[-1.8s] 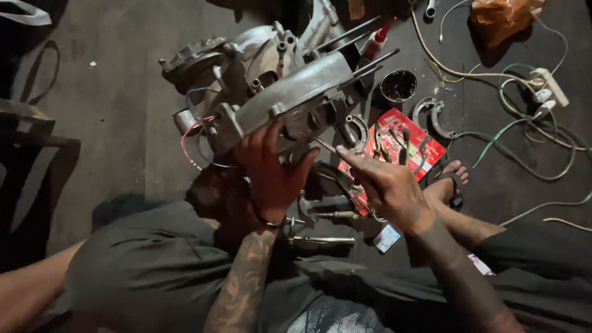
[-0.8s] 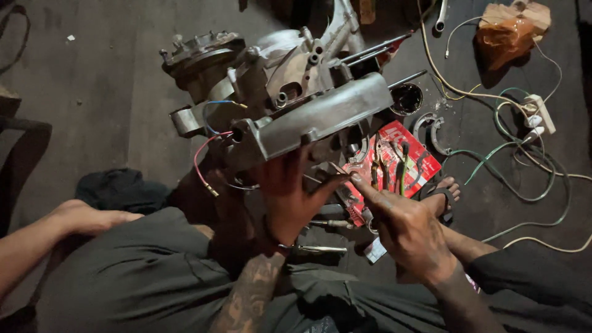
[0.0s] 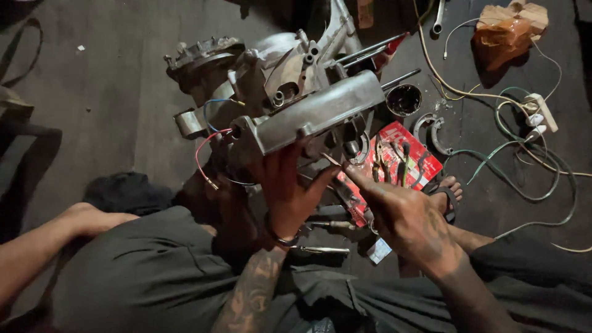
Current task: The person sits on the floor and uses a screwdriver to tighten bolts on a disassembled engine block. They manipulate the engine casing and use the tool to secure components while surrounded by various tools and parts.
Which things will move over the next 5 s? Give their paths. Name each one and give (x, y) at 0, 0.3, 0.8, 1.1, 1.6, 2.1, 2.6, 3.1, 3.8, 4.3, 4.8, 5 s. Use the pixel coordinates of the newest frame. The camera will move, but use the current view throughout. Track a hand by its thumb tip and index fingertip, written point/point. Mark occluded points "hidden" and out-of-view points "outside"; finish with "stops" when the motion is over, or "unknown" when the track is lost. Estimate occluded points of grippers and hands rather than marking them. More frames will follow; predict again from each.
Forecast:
screwdriver: (347, 169) (349, 173) (346, 174) (349, 173) (349, 168) (349, 160) (356, 161) (350, 159) (339, 165) (341, 167) (337, 162) (340, 167)
right hand: (373, 205)/(347, 167) (381, 217)/(351, 169) (366, 206)/(345, 174) (376, 202)/(352, 167) (385, 205)/(356, 174) (394, 195)/(350, 156) (415, 198)/(357, 159) (366, 177)/(344, 156) (369, 189)/(340, 161) (374, 193)/(340, 163) (371, 187)/(341, 156) (371, 186)/(341, 160)

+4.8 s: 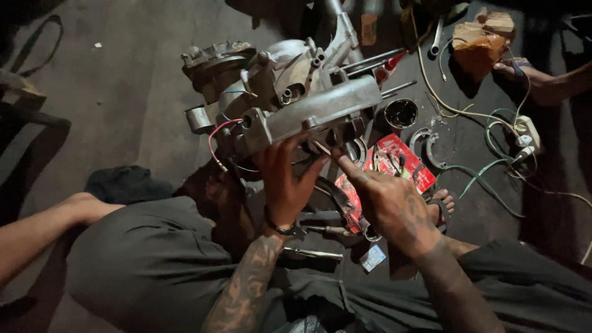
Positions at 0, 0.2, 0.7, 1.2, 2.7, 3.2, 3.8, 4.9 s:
left hand: (330, 159)/(307, 134) (332, 163)/(308, 132) (332, 162)/(309, 132) (334, 163)/(308, 133) (328, 156)/(311, 132) (332, 150)/(311, 131) stops
right hand: (366, 183)/(340, 153) (367, 182)/(340, 156) (365, 182)/(338, 155) (366, 187)/(339, 160) (336, 186)/(329, 161) (334, 182)/(333, 157) (330, 180)/(334, 155) (343, 181)/(336, 156)

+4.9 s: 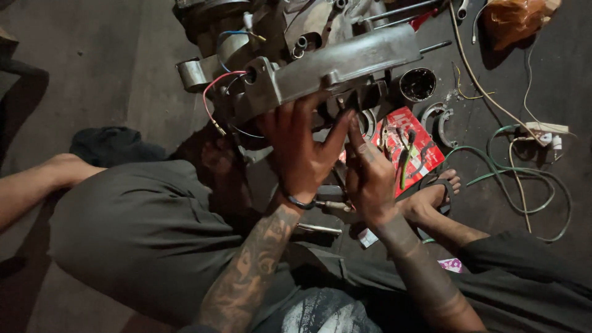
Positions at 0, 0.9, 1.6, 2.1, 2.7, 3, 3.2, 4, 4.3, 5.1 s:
screwdriver: (352, 123) (353, 127) (354, 126) (354, 122) (353, 125) (354, 127) (354, 123) (409, 158) (416, 157) (375, 135)
silver engine block: (310, 57) (313, 59) (311, 55) (310, 55) (312, 56) (310, 57) (311, 55) (300, 118) (301, 119) (308, 56)
left hand: (352, 113)/(324, 91) (346, 123)/(329, 94) (341, 119)/(327, 92) (343, 119)/(329, 91) (344, 118)/(330, 91) (341, 119)/(326, 93) (342, 120)/(325, 91) (343, 129)/(355, 104) (348, 138)/(356, 123) (321, 129)/(300, 91)
right hand: (355, 155)/(351, 125) (354, 154)/(354, 126) (343, 154)/(351, 124) (354, 153)/(355, 125) (340, 152)/(350, 126) (353, 150)/(353, 123) (357, 150)/(355, 122) (395, 183)/(418, 160) (404, 186)/(423, 159) (379, 148)/(373, 128)

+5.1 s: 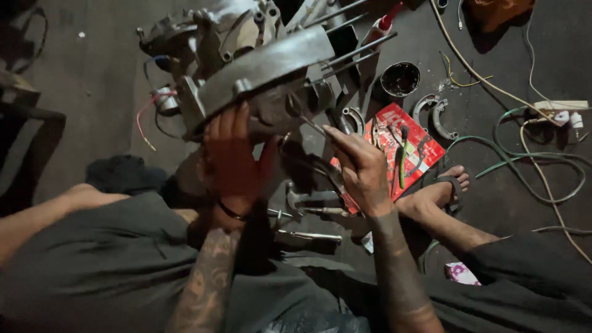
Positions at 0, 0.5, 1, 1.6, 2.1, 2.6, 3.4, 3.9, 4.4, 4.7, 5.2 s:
screwdriver: (327, 133) (309, 123) (327, 132) (306, 137) (295, 151) (309, 143) (310, 141) (309, 139) (310, 140) (307, 137) (325, 136)
left hand: (278, 134)/(245, 100) (280, 135)/(253, 107) (278, 137)/(254, 106) (280, 136)/(257, 104) (277, 138)/(258, 104) (288, 139)/(258, 106) (293, 136)/(257, 104) (294, 138)/(255, 106) (296, 138)/(256, 105) (295, 135)/(256, 105) (291, 128)/(250, 107)
right hand: (334, 146)/(322, 127) (332, 143)/(311, 120) (340, 148)/(326, 127) (323, 154)/(308, 136) (312, 167)/(302, 155) (321, 161)/(311, 140) (328, 160)/(309, 136) (328, 159)/(307, 132) (327, 161)/(310, 136) (324, 155)/(308, 135) (333, 155)/(326, 137)

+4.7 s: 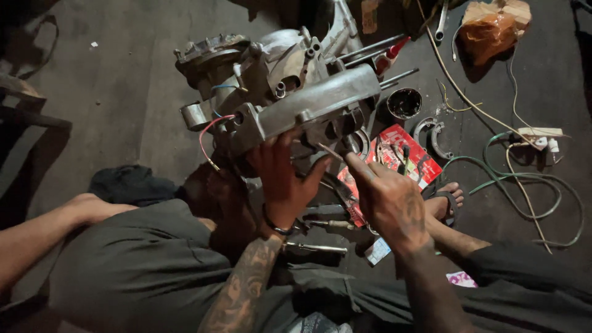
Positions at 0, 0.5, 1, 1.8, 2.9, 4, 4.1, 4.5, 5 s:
screwdriver: (345, 160) (360, 159) (376, 172) (362, 178) (353, 161) (351, 159) (348, 151) stops
left hand: (333, 157)/(300, 129) (330, 151)/(297, 131) (299, 145)/(296, 137) (313, 162)/(270, 147) (319, 172)/(289, 143) stops
right hand: (361, 177)/(346, 158) (367, 176)/(360, 160) (386, 186)/(376, 171) (369, 191)/(360, 175) (357, 172)/(351, 156) (362, 172)/(354, 165) (359, 166)/(351, 157) (360, 171)/(352, 158) (353, 169)/(347, 156)

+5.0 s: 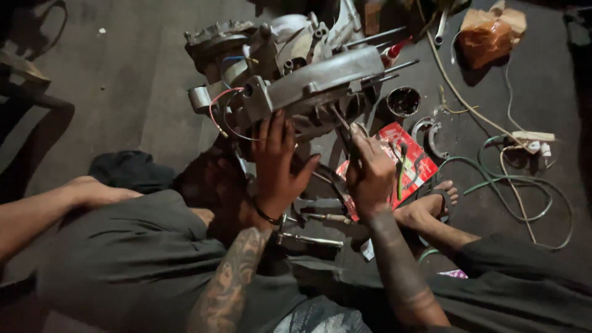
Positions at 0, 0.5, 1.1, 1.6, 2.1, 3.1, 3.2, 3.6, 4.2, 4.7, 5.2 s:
right hand: (355, 148)/(350, 135) (353, 159)/(348, 139) (350, 150)/(348, 139) (356, 152)/(353, 145) (361, 150)/(355, 138) (353, 150)/(349, 132) (357, 160)/(354, 145) (350, 148)/(346, 133) (344, 148)/(340, 133) (342, 149)/(342, 132) (341, 144)/(341, 134)

